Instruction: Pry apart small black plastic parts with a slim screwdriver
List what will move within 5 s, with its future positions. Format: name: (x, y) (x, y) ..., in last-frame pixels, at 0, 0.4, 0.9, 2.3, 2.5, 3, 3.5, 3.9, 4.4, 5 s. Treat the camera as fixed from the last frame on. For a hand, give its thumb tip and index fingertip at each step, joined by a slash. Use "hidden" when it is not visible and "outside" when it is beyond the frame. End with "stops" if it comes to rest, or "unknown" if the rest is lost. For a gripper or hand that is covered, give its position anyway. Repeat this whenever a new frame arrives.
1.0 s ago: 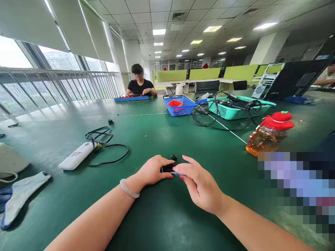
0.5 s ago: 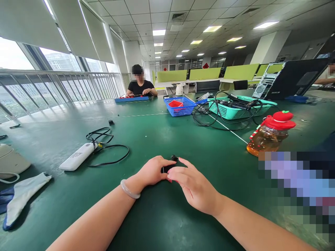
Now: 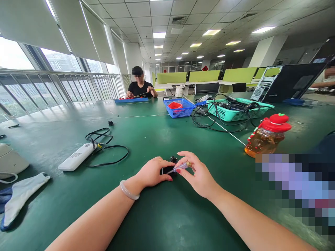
slim screwdriver with clear handle: (180, 168) (190, 170) (181, 165) (190, 154) (190, 154) (190, 155) (189, 159) (192, 162) (187, 165) (188, 165)
black plastic housing: (168, 171) (169, 171) (168, 170) (168, 169) (168, 169) (168, 170) (167, 170) (168, 170) (170, 170) (152, 179)
left hand: (173, 180)/(177, 165) (173, 179)/(176, 165) (173, 179)/(177, 165) (162, 163)/(167, 160) (163, 160)/(165, 163) (173, 175)/(174, 169) (174, 178)/(177, 161) (174, 177)/(178, 169) (171, 171)/(176, 169) (150, 180)/(157, 180)
right hand: (179, 168)/(177, 155) (189, 171)/(184, 166) (184, 165)/(180, 158) (191, 153)/(193, 151) (191, 152)/(192, 151) (191, 154)/(191, 152) (191, 157)/(191, 154) (192, 159)/(192, 150) (186, 164)/(181, 154) (186, 163)/(181, 154)

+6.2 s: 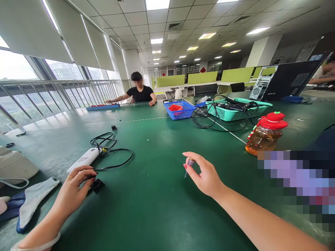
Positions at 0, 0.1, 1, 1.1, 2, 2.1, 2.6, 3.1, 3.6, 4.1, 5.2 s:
black plastic housing: (97, 185) (97, 186) (96, 185) (97, 184) (96, 188) (96, 188) (94, 191) (95, 193) (95, 190) (94, 189) (94, 187)
left hand: (96, 175)/(95, 175) (97, 176)/(95, 177) (98, 182)/(99, 176) (98, 182)/(98, 176) (99, 188)/(103, 181) (98, 190)/(101, 183) (93, 185)/(97, 179) (90, 185)/(93, 175) (99, 194)/(103, 178) (99, 192)/(102, 180) (100, 189)/(102, 182)

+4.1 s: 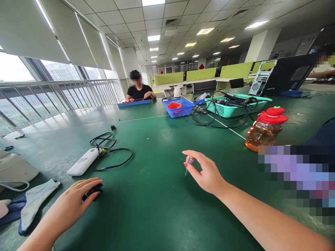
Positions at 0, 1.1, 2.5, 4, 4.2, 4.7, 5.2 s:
slim screwdriver with clear handle: (189, 163) (187, 164) (190, 158) (181, 169) (186, 167) (190, 160) (189, 157)
black plastic housing: (95, 189) (95, 187) (168, 162) stops
left hand: (100, 192)/(103, 180) (100, 189)/(103, 182) (172, 167)/(171, 156) stops
right hand: (188, 162)/(182, 154) (186, 165)/(180, 157) (190, 153)/(197, 153) (192, 176)/(184, 186) (189, 169)/(185, 178) (188, 160)/(188, 160) (189, 158)/(189, 159)

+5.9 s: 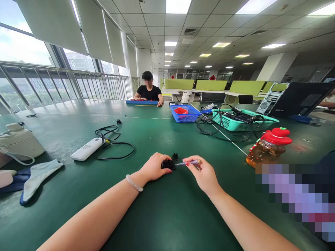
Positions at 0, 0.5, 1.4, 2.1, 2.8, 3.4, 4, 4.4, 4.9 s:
slim screwdriver with clear handle: (189, 163) (188, 165) (183, 174) (188, 163) (189, 160) (192, 159) (196, 164) (194, 165) (187, 161)
black plastic housing: (168, 165) (168, 166) (169, 167) (169, 164) (171, 168) (169, 166) (138, 175) (101, 169) (101, 172)
small black plastic clip: (175, 157) (175, 157) (175, 157) (175, 157) (175, 157) hidden hidden hidden (95, 164)
left hand: (171, 172)/(172, 162) (171, 172)/(172, 162) (173, 174)/(174, 164) (172, 165)/(175, 157) (175, 172)/(177, 164) (173, 169)/(174, 166) (139, 177)/(141, 175) (105, 168)/(106, 164) (100, 167)/(102, 159)
right hand: (186, 161)/(186, 162) (185, 162)/(184, 164) (180, 175)/(174, 173) (189, 162)/(188, 162) (186, 161)/(184, 163) (192, 156)/(192, 157) (195, 157)/(192, 156) (194, 157)/(192, 156) (185, 154)/(185, 155)

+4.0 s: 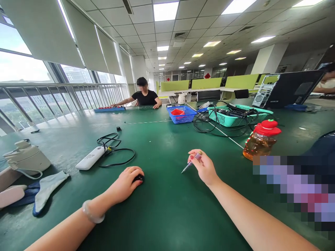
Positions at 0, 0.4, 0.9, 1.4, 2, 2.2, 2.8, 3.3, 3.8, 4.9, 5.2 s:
slim screwdriver with clear handle: (192, 162) (190, 163) (183, 160) stops
black plastic housing: (139, 178) (103, 176) (104, 179) (104, 179) (104, 179) (104, 179) (104, 178) (103, 183) (102, 182) (102, 179) (104, 182)
left hand: (140, 180)/(142, 178) (107, 175)/(108, 170) (102, 174)/(104, 167) (97, 170)/(101, 168) (100, 172)/(103, 170) (100, 172)/(102, 170) (102, 176)/(106, 172) (105, 185)/(107, 174) (93, 185)/(96, 176) (105, 180)/(105, 172) (108, 185)/(109, 174)
right hand: (190, 156)/(188, 154) (189, 156)/(188, 155) (181, 153)/(182, 155) (177, 158)/(177, 157) (177, 157)/(176, 156) (177, 157)/(177, 156) (179, 157)/(178, 156) (178, 157)/(178, 156) (177, 158)/(177, 156) stops

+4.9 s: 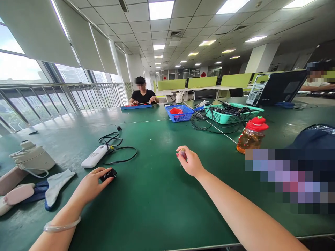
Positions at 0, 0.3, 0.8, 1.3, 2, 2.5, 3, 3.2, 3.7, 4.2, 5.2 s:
slim screwdriver with clear handle: (183, 155) (183, 155) (184, 155) (185, 154) (175, 173) stops
black plastic housing: (109, 175) (111, 178) (139, 175) (168, 161) stops
left hand: (113, 176)/(111, 169) (116, 180)/(115, 171) (141, 177)/(144, 171) (170, 163)/(172, 157) (168, 165)/(170, 159) (168, 165)/(170, 159) (168, 165)/(170, 159) (168, 165)/(169, 159) (168, 165)/(170, 159) (168, 165)/(170, 159) (168, 164)/(170, 155)
right hand: (177, 154)/(177, 153) (177, 154)/(177, 153) (180, 153)/(179, 158) (182, 149)/(184, 156) (170, 173)/(172, 176) (170, 172)/(173, 176) (171, 174)/(174, 176) (171, 173)/(174, 176) (171, 173)/(173, 176) (171, 173)/(174, 177) (170, 171)/(175, 178)

